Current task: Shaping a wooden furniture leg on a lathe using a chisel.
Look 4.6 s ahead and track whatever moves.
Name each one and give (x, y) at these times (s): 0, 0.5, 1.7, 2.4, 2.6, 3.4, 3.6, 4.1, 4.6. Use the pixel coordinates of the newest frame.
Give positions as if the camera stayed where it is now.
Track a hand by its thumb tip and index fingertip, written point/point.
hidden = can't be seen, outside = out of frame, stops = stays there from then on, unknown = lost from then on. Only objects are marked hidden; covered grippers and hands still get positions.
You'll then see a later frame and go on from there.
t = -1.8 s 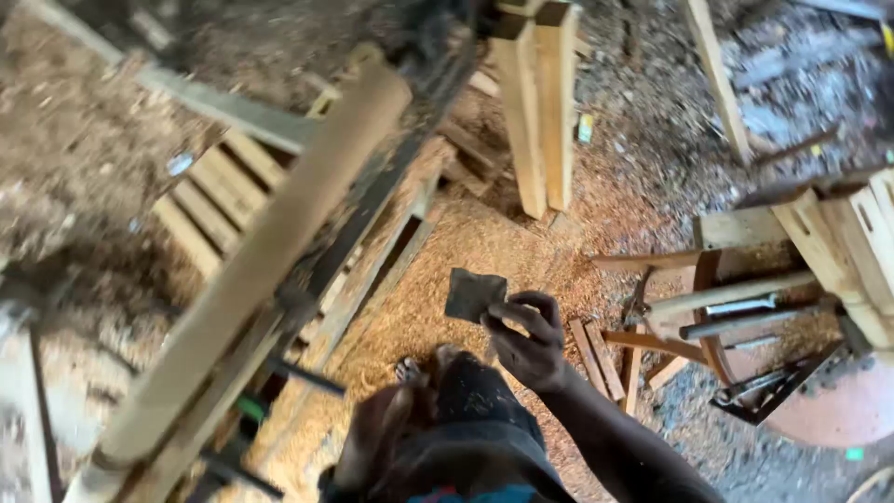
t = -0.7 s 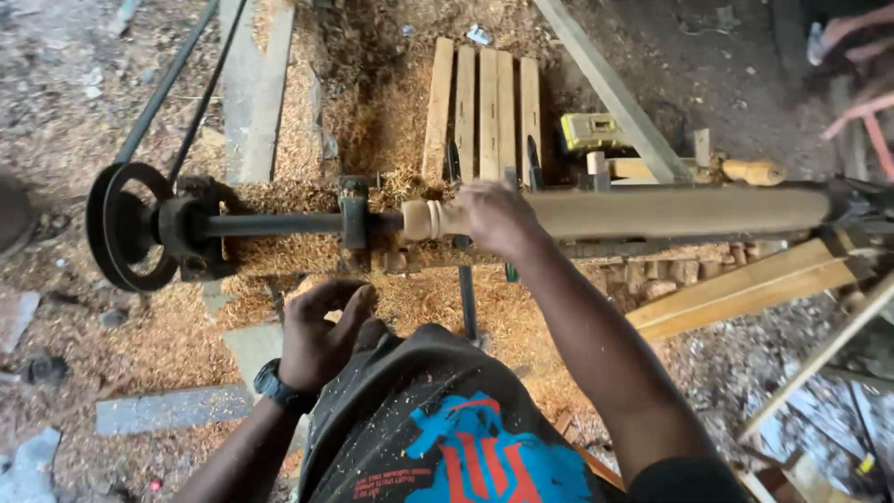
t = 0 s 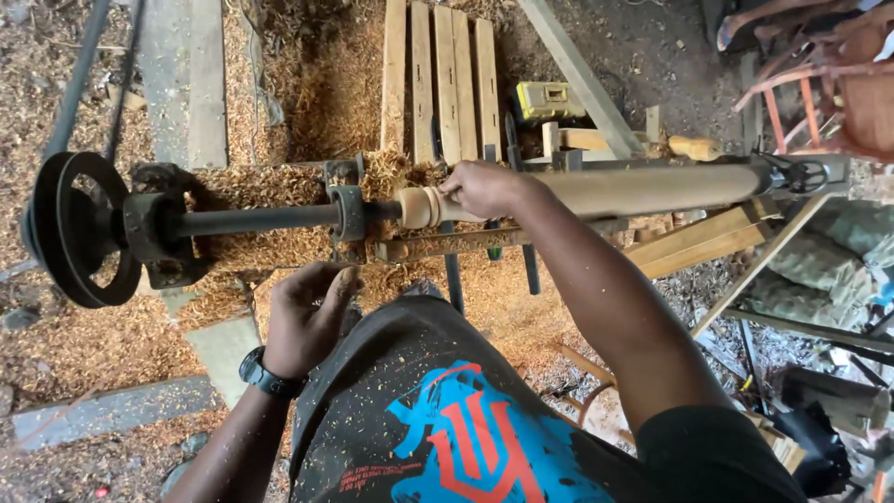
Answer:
small piece of sandpaper: (446, 187) (395, 207) (416, 190) (418, 188) (423, 171) (440, 171) (433, 162) (423, 145) (416, 157)
left hand: (352, 273)/(362, 278) (350, 267)/(360, 267) (346, 271)/(356, 269) (349, 272)/(358, 269) (394, 228)/(363, 161) (418, 157)/(417, 165) (409, 142)/(428, 157) (389, 142)/(401, 159) (389, 143)/(388, 158)
right hand: (463, 201)/(456, 213) (416, 216)/(392, 213) (438, 185)/(416, 186) (437, 184)/(422, 194) (429, 170)/(409, 173) (442, 190)/(447, 195) (434, 182)/(446, 191) (429, 159)/(434, 176) (444, 158)/(438, 175)

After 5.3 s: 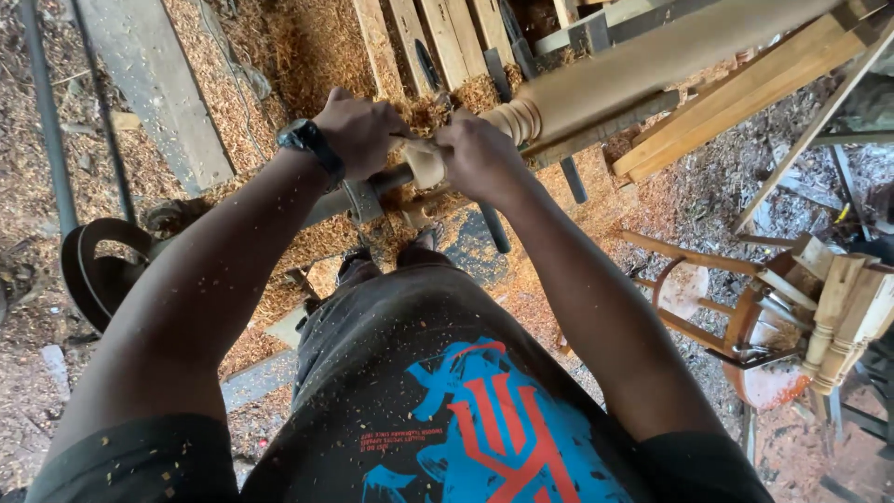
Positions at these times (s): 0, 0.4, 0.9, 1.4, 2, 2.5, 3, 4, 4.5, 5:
small piece of sandpaper: (419, 141) (430, 138) (453, 133) (459, 131) (457, 135) (454, 149) (455, 148) (430, 114) (437, 115) (467, 126)
left hand: (389, 134)/(411, 143) (405, 134)/(406, 139) (430, 120)/(442, 131) (439, 139)/(440, 132) (435, 129)/(445, 131) (435, 133)/(443, 128) (435, 132)/(446, 132) (410, 117)/(413, 120) (417, 118)/(425, 117) (451, 122)/(454, 120)
right hand: (440, 151)/(444, 159) (446, 153)/(450, 155) (440, 145)/(452, 156) (448, 148)/(472, 151) (450, 147)/(472, 161) (456, 159)/(465, 151) (461, 151)/(459, 150) (460, 133)/(458, 139) (456, 127)/(468, 138) (456, 132)/(473, 144)

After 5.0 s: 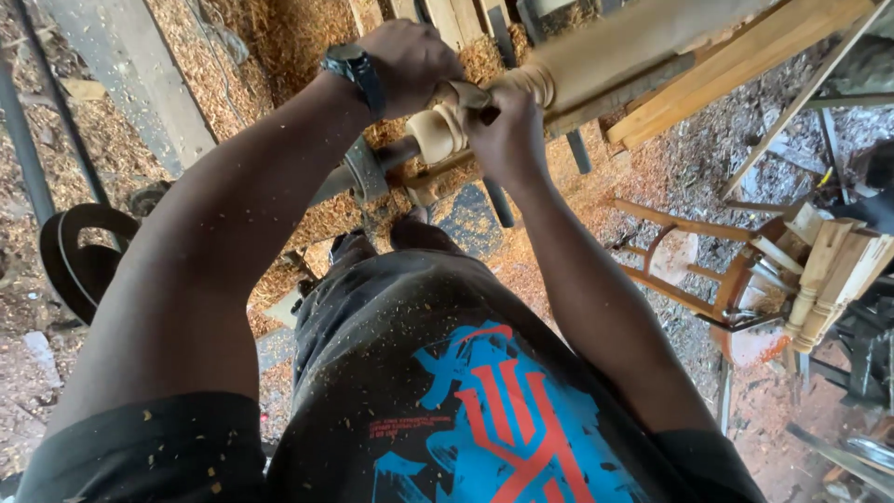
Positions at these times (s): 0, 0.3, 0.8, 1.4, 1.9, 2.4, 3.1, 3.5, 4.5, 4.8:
small piece of sandpaper: (468, 95) (471, 105) (456, 78) (463, 74) (469, 54) (446, 75) (438, 92) stops
left hand: (450, 90)/(453, 88) (460, 86)/(461, 91) (450, 82)/(462, 90) (446, 81)/(458, 71) (466, 78)/(463, 63) (448, 70)/(438, 68) (412, 82)/(402, 88) (426, 94)/(402, 87) (435, 104)/(406, 94) (444, 109)/(402, 92)
right hand: (456, 101)/(474, 114) (460, 109)/(474, 112) (449, 90)/(471, 106) (462, 97)/(477, 101) (477, 56)/(475, 48) (455, 88)/(443, 102) (464, 121)/(443, 125) (457, 122)/(432, 119) (469, 129)/(440, 122) (461, 123)/(439, 122)

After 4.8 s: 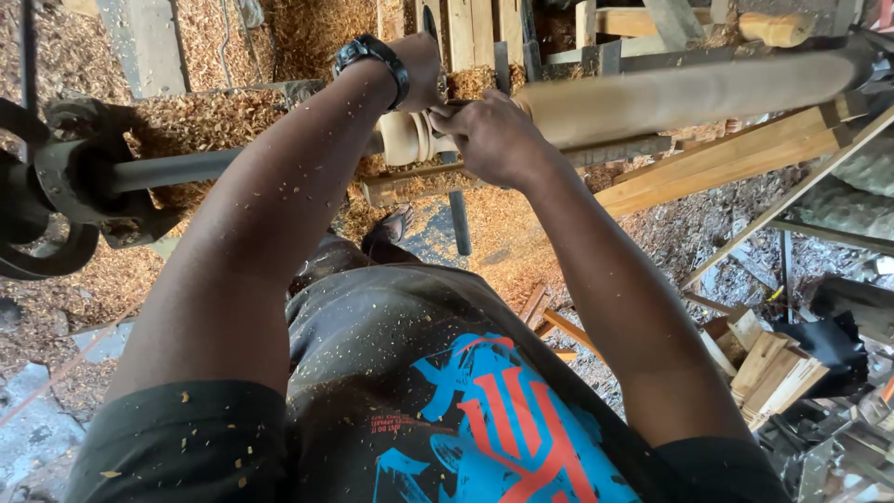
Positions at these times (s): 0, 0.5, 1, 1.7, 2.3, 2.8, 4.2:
left hand: (449, 125)/(414, 98) (446, 115)/(417, 93) (451, 114)/(419, 102) (454, 109)/(430, 74) (455, 102)/(435, 74) (460, 104)/(433, 76) (435, 111)/(418, 91)
right hand: (464, 138)/(443, 133) (472, 135)/(454, 139) (476, 138)/(466, 146) (485, 136)/(455, 129) (483, 132)/(461, 128) (485, 135)/(456, 127) (478, 134)/(461, 136)

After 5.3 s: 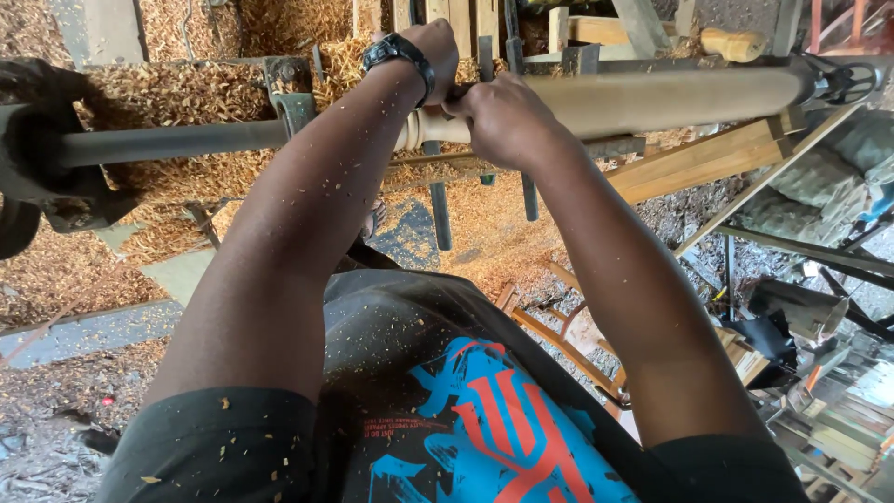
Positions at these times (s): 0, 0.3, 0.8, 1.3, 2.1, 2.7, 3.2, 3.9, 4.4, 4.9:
small piece of sandpaper: (455, 99) (462, 99) (449, 98) (454, 98) (453, 100) (514, 56) (478, 137) (485, 120) (499, 95) (488, 111)
left hand: (459, 97)/(431, 49) (469, 95)/(441, 56) (456, 96)/(429, 76) (447, 94)/(426, 77) (453, 105)/(430, 68) (491, 104)/(532, 25) (466, 109)/(465, 111) (464, 93)/(471, 111) (475, 97)/(498, 106) (477, 95)/(483, 112)
right hand: (492, 126)/(455, 112) (499, 126)/(465, 116) (484, 129)/(462, 134) (471, 122)/(439, 123) (484, 123)/(449, 124) (538, 78)/(534, 62) (482, 160)/(478, 157) (499, 142)/(494, 128) (503, 97)/(505, 122) (499, 123)/(490, 121)

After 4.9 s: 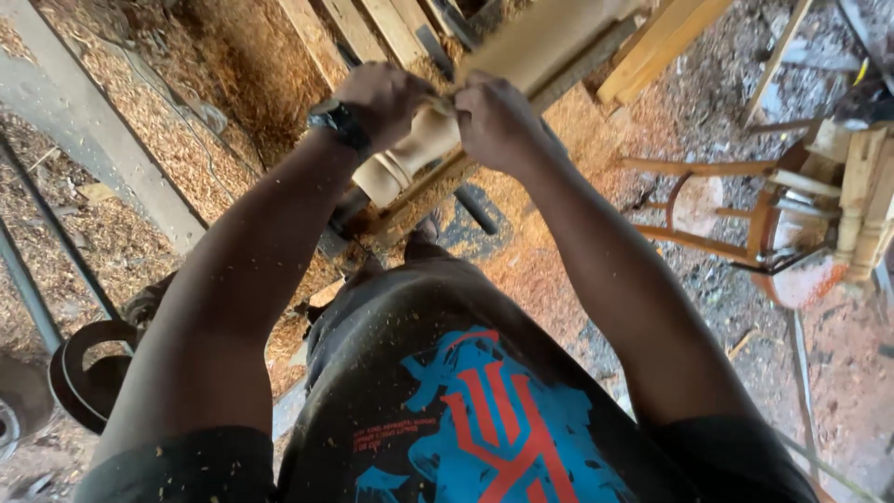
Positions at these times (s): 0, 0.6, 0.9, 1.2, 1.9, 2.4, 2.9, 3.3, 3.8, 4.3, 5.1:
small piece of sandpaper: (441, 103) (423, 86) (424, 87) (421, 102) (426, 107) (425, 103) (423, 109) (422, 108) (430, 100) (437, 94) (480, 76)
left hand: (423, 98)/(440, 105) (409, 95)/(419, 99) (402, 100)/(410, 102) (409, 111)/(410, 120) (403, 119)/(404, 137) (402, 117)/(404, 131) (394, 120)/(407, 132) (401, 118)/(408, 128) (395, 115)/(418, 115) (414, 107)/(428, 107) (484, 77)/(504, 81)
right hand: (455, 110)/(448, 112) (466, 100)/(456, 113) (468, 99)/(464, 113) (473, 98)/(448, 103) (461, 101)/(449, 108) (466, 95)/(441, 95) (471, 103)/(453, 112) (468, 97)/(450, 105) (461, 97)/(452, 109) (461, 98)/(461, 115) (474, 101)/(486, 98)

